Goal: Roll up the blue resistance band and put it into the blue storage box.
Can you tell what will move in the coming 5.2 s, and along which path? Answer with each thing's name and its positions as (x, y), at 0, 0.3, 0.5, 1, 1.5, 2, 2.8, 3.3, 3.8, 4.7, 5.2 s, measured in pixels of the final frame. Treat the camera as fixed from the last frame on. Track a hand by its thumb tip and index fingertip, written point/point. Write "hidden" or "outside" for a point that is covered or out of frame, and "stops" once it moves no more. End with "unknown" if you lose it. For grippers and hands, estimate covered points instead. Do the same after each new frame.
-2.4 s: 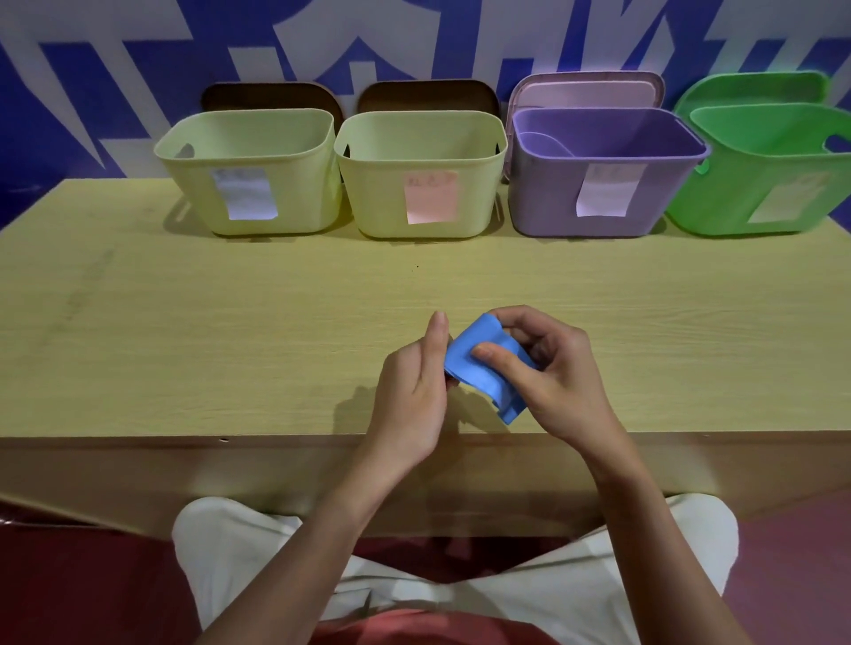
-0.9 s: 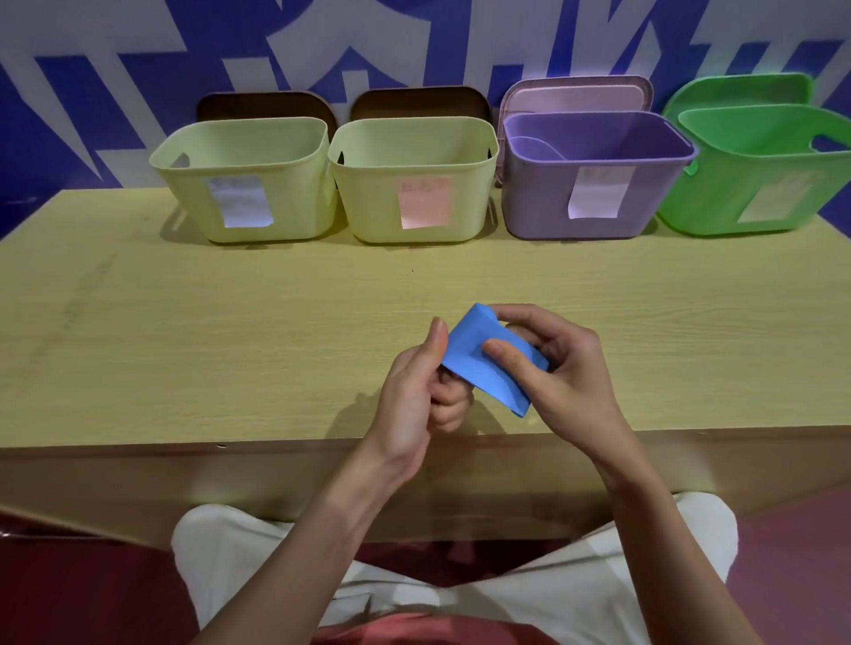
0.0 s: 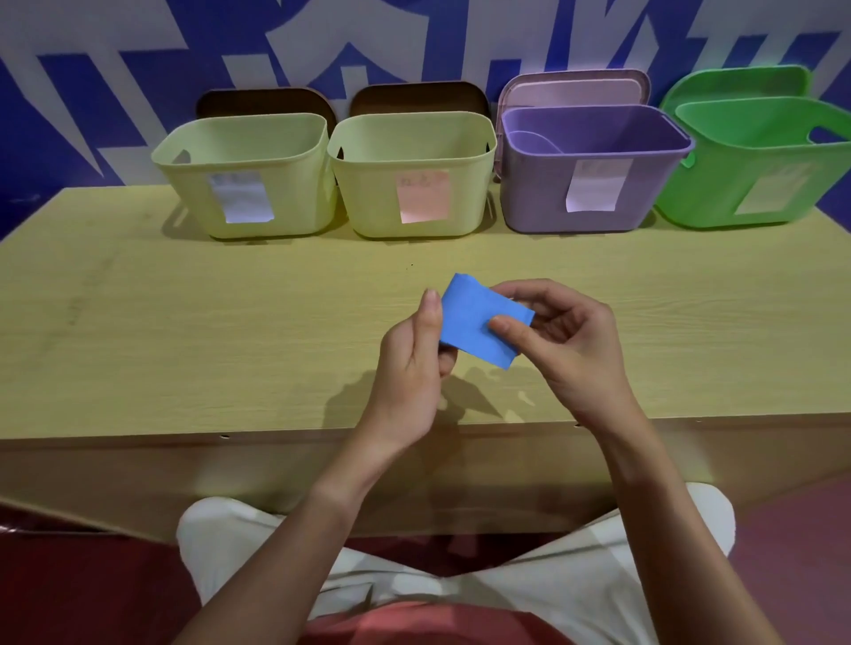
blue resistance band: (476, 319) (482, 326) (486, 334) (473, 332) (430, 308) (389, 230) (352, 113) (301, 91) (283, 102) (277, 161) (282, 168)
left hand: (434, 294)/(440, 351) (451, 298)/(458, 372) (460, 300)/(458, 373) (443, 320)/(446, 361) (402, 305)/(422, 346) (377, 233)/(397, 282) (361, 153)/(349, 137) (313, 140)/(305, 119) (280, 122)/(280, 111) (286, 178)/(270, 172) (285, 185)/(274, 178)
right hand: (489, 319)/(492, 293) (482, 323)/(482, 272) (488, 331)/(489, 300) (470, 333)/(475, 306) (436, 315)/(447, 262) (389, 238)/(384, 208) (354, 138)/(376, 119) (308, 91)/(307, 94) (295, 108)/(294, 110) (308, 119)/(313, 118) (315, 118)/(317, 116)

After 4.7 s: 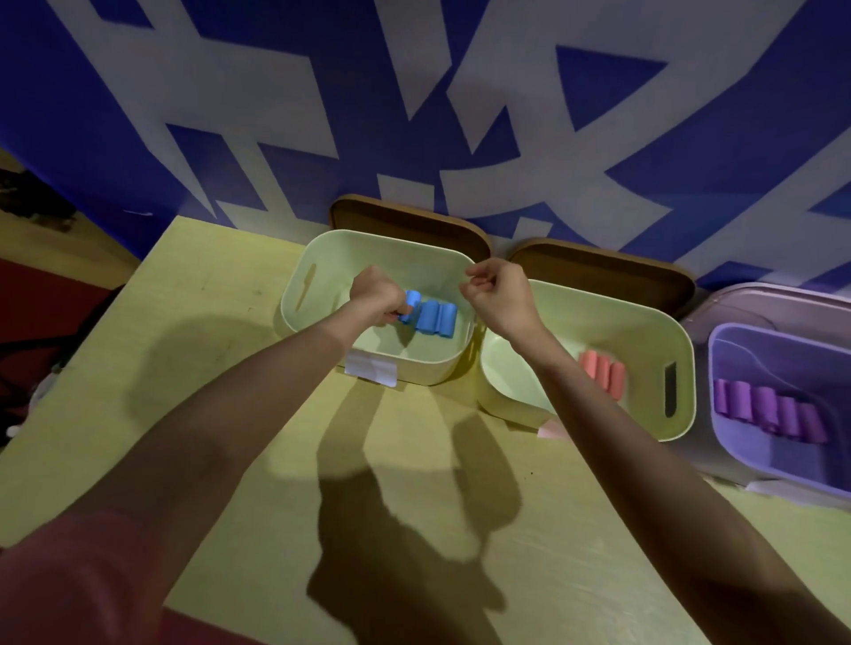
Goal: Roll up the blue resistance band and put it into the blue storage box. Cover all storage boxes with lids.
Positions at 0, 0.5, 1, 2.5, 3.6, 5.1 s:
brown lid: (411, 227) (411, 227) (411, 227) (381, 241) (379, 299) (381, 300)
left hand: (413, 311)/(399, 307) (409, 312)/(402, 310) (394, 254)/(390, 262) (298, 208)/(295, 210) (285, 306)/(282, 307) (526, 230)/(517, 207)
right hand: (462, 282)/(466, 270) (470, 282)/(471, 270) (480, 266)/(491, 247) (463, 270)/(470, 256) (408, 337)/(426, 290) (667, 287)/(681, 249)

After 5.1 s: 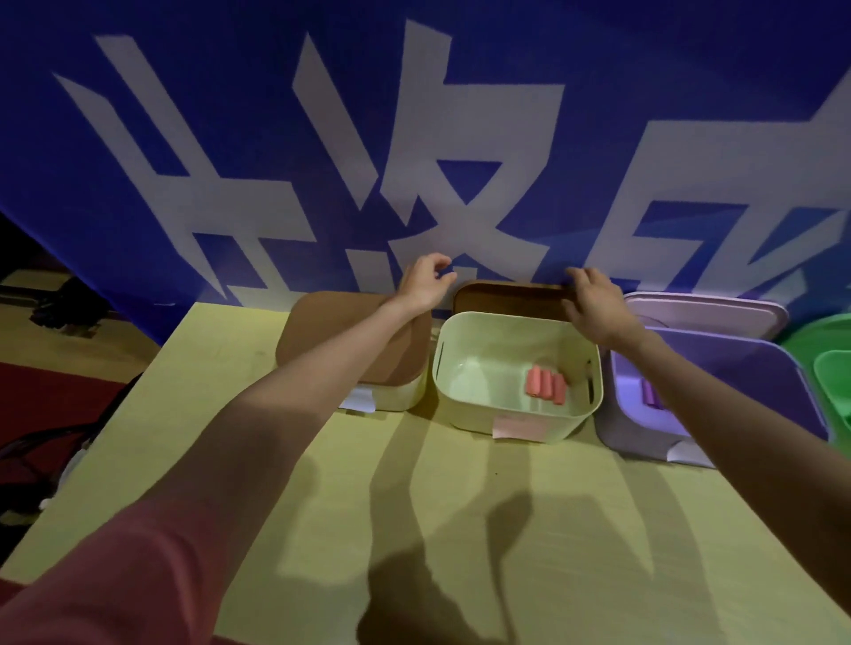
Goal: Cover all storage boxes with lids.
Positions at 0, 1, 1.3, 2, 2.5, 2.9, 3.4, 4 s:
brown lid: (513, 301) (518, 299) (508, 329) (516, 363) stops
left hand: (454, 273)/(447, 259) (467, 277)/(467, 270) (448, 316)/(452, 319) (442, 372)/(439, 372) (442, 371)/(437, 382) (443, 385)/(436, 385) (438, 384)/(420, 378) (441, 385)/(436, 390)
right hand: (566, 302)/(572, 274) (571, 292)/(568, 286) (564, 354)/(558, 337) (544, 420)/(550, 377) (541, 418)/(530, 367) (542, 418)/(530, 368) (541, 421)/(523, 374) (539, 413)/(522, 373)

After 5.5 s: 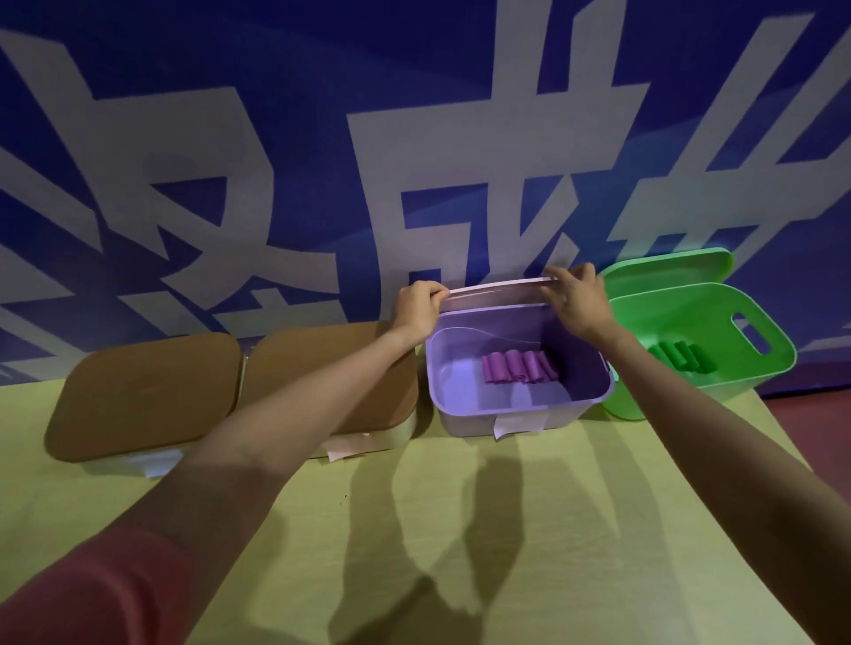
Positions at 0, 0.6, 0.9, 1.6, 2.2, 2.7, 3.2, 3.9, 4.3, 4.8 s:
pink lid: (497, 293) (519, 314) (523, 348) (521, 364) (523, 367) (522, 373) (518, 365) stops
left hand: (443, 292)/(447, 295) (452, 307)/(455, 300) (456, 375)/(458, 365) (452, 413)/(455, 401) (450, 419)/(455, 408) (453, 420)/(454, 407) (464, 379)/(445, 355) (440, 387)/(435, 348) (433, 357)/(427, 347) (436, 345)/(434, 342)
right hand: (545, 288)/(551, 271) (585, 329)/(593, 300) (588, 390)/(597, 359) (581, 431)/(587, 385) (582, 443)/(588, 392) (587, 399)/(594, 387) (563, 360)/(589, 337) (562, 355)/(588, 336) (562, 356)/(587, 340) (561, 356)/(586, 343)

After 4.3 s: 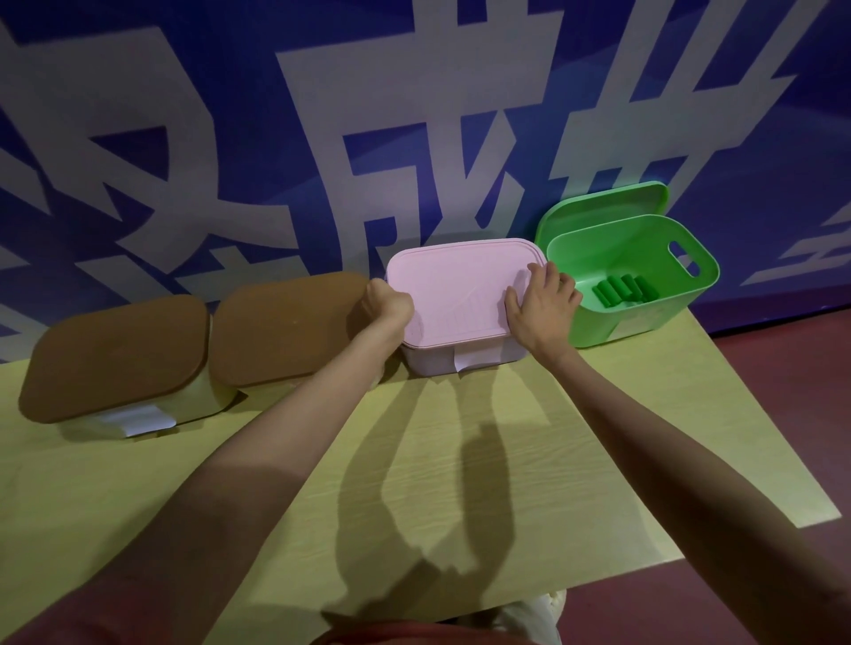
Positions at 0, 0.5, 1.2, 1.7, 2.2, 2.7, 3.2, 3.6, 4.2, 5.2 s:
pink lid: (464, 291) (467, 290) (464, 292) (463, 292) (466, 291) (514, 284) stops
green lid: (602, 207) (602, 207) (602, 207) (602, 207) (602, 207) (602, 207) (614, 207) (629, 192) (634, 247) (627, 254)
left hand: (392, 300)/(387, 292) (394, 288)/(393, 287) (389, 293)/(392, 293) (443, 312)/(428, 280) (447, 306)/(429, 276) (550, 213)/(544, 195) (567, 212)/(556, 219) (576, 179)/(565, 196) (611, 275)/(605, 269) (613, 297)/(616, 294)
right hand: (512, 290)/(535, 274) (511, 290)/(534, 278) (541, 294)/(537, 277) (504, 283)/(509, 257) (503, 280)/(509, 251) (618, 219)/(641, 204) (629, 232)/(650, 215) (649, 210)/(666, 205) (710, 245)/(732, 256) (708, 260)/(709, 254)

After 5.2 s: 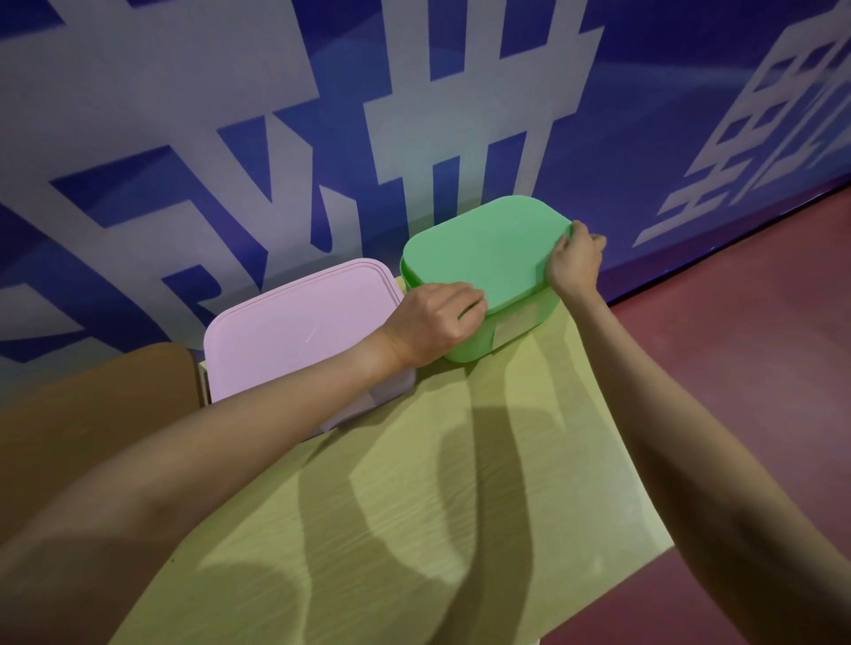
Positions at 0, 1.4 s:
left hand: (473, 306)/(474, 302) (458, 323)/(433, 279)
right hand: (570, 240)/(573, 232) (522, 249)/(540, 225)

